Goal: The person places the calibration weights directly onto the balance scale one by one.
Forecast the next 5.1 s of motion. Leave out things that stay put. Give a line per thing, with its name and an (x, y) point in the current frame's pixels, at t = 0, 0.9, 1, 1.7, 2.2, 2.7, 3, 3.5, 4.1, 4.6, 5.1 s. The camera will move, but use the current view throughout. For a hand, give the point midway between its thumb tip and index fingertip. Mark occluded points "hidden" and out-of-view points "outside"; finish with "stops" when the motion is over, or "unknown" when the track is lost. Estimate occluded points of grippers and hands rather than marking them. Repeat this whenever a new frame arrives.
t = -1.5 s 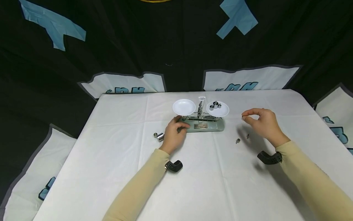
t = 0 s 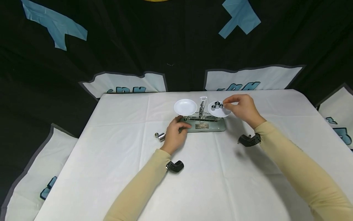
right hand: (220, 104) (218, 107) (218, 107) (223, 104) (238, 109) (245, 126) (245, 132) (244, 135) stops

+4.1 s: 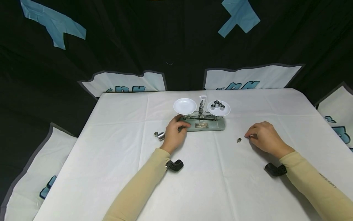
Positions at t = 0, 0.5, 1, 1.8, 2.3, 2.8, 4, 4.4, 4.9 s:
small steel calibration weight: hidden hidden hidden hidden hidden (247, 134) (240, 112) (233, 109) (222, 107)
right hand: (243, 137) (243, 136) (243, 136) (243, 133) (243, 133) (243, 133) (235, 112) (228, 107) (219, 107)

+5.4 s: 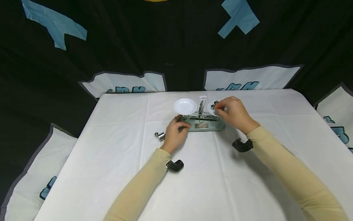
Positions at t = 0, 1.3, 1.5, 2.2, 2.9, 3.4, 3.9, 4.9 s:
right hand: (212, 110) (212, 107) (216, 105) (239, 108) (236, 127) (231, 139) stops

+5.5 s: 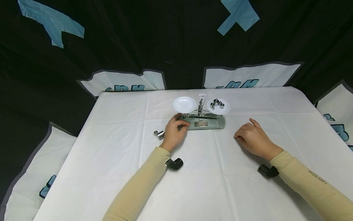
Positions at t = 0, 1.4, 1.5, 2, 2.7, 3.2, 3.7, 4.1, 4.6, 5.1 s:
small steel calibration weight: (236, 138) (230, 112) (229, 110) (222, 107) (217, 108) stops
right hand: (233, 137) (226, 111) (225, 110) (219, 107) (213, 106) (211, 108) (213, 106) (219, 103) (228, 104) (235, 108)

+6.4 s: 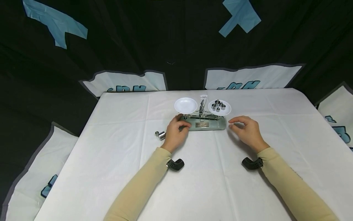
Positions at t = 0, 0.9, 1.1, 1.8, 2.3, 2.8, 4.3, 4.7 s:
left hand: (184, 126) (184, 126) (184, 126) (184, 126) (184, 127) (184, 126) (176, 125) (163, 125)
right hand: (226, 123) (213, 126) (212, 125) stops

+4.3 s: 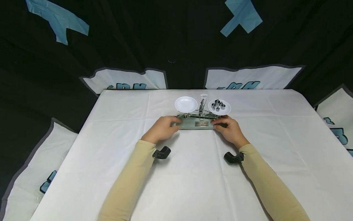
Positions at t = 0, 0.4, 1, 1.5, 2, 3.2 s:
left hand: (176, 123) (163, 123) (160, 130) (162, 133) stops

